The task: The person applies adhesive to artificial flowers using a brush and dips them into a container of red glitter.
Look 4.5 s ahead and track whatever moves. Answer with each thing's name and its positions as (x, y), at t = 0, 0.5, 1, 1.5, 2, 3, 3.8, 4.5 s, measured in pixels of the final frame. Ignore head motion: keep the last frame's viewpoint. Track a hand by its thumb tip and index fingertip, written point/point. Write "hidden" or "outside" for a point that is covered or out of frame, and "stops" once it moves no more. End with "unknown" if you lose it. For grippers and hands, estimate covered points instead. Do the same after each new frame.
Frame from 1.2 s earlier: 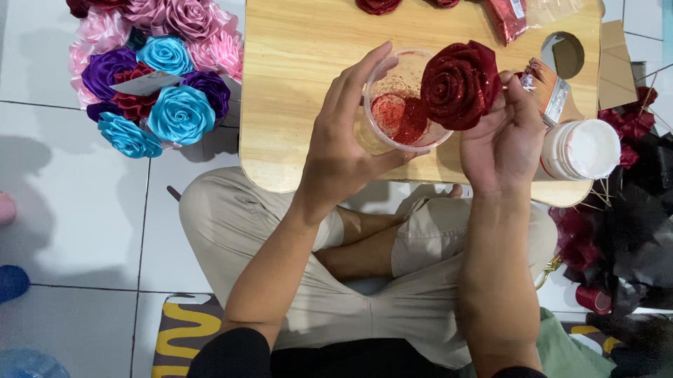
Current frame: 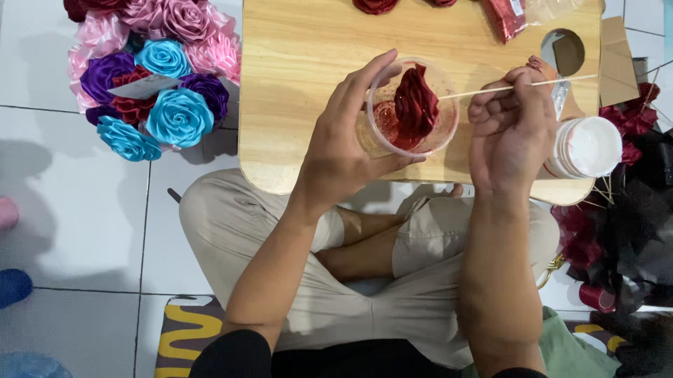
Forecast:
dark red satin rose on a wooden stick: (416, 103) (418, 87) (431, 84) (431, 90) (387, 116) (405, 113) (392, 125) (398, 116)
clear plastic cup of red glitter: (409, 109) (383, 117) (372, 115) (372, 115) (390, 119) (390, 116) (404, 122) (398, 117)
left hand: (428, 160)/(392, 53) (404, 157)/(376, 62) (391, 164)/(360, 62) (389, 163)/(359, 53) (411, 154)/(385, 49) (416, 156)/(379, 46) (421, 161)/(398, 59) (416, 155)/(380, 54)
right hand: (522, 77)/(509, 80) (527, 77)/(512, 81) (489, 83)/(486, 78) (491, 80)/(485, 78) (419, 127)/(416, 117) (515, 75)/(510, 76) (451, 107)/(441, 105) (513, 79)/(504, 82)

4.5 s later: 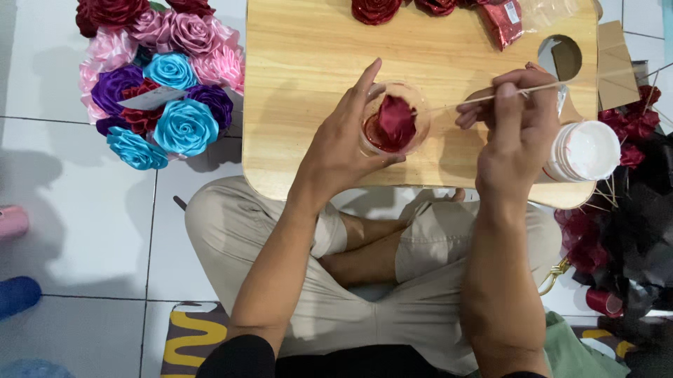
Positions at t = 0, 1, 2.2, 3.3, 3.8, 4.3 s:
dark red satin rose on a wooden stick: (396, 121) (431, 102) (432, 116) (463, 121) (592, 75) outside
clear plastic cup of red glitter: (395, 122) (397, 122) (370, 125) stops
left hand: (415, 159)/(378, 62) (420, 166)/(383, 62) (421, 152)/(406, 87) (445, 194)/(414, 85) (392, 157)/(372, 61) (349, 97)/(332, 37)
right hand: (507, 84)/(500, 86) (502, 85)/(500, 84) (469, 83)/(447, 91) (438, 142)/(506, 88) (556, 78)/(665, 55) outside

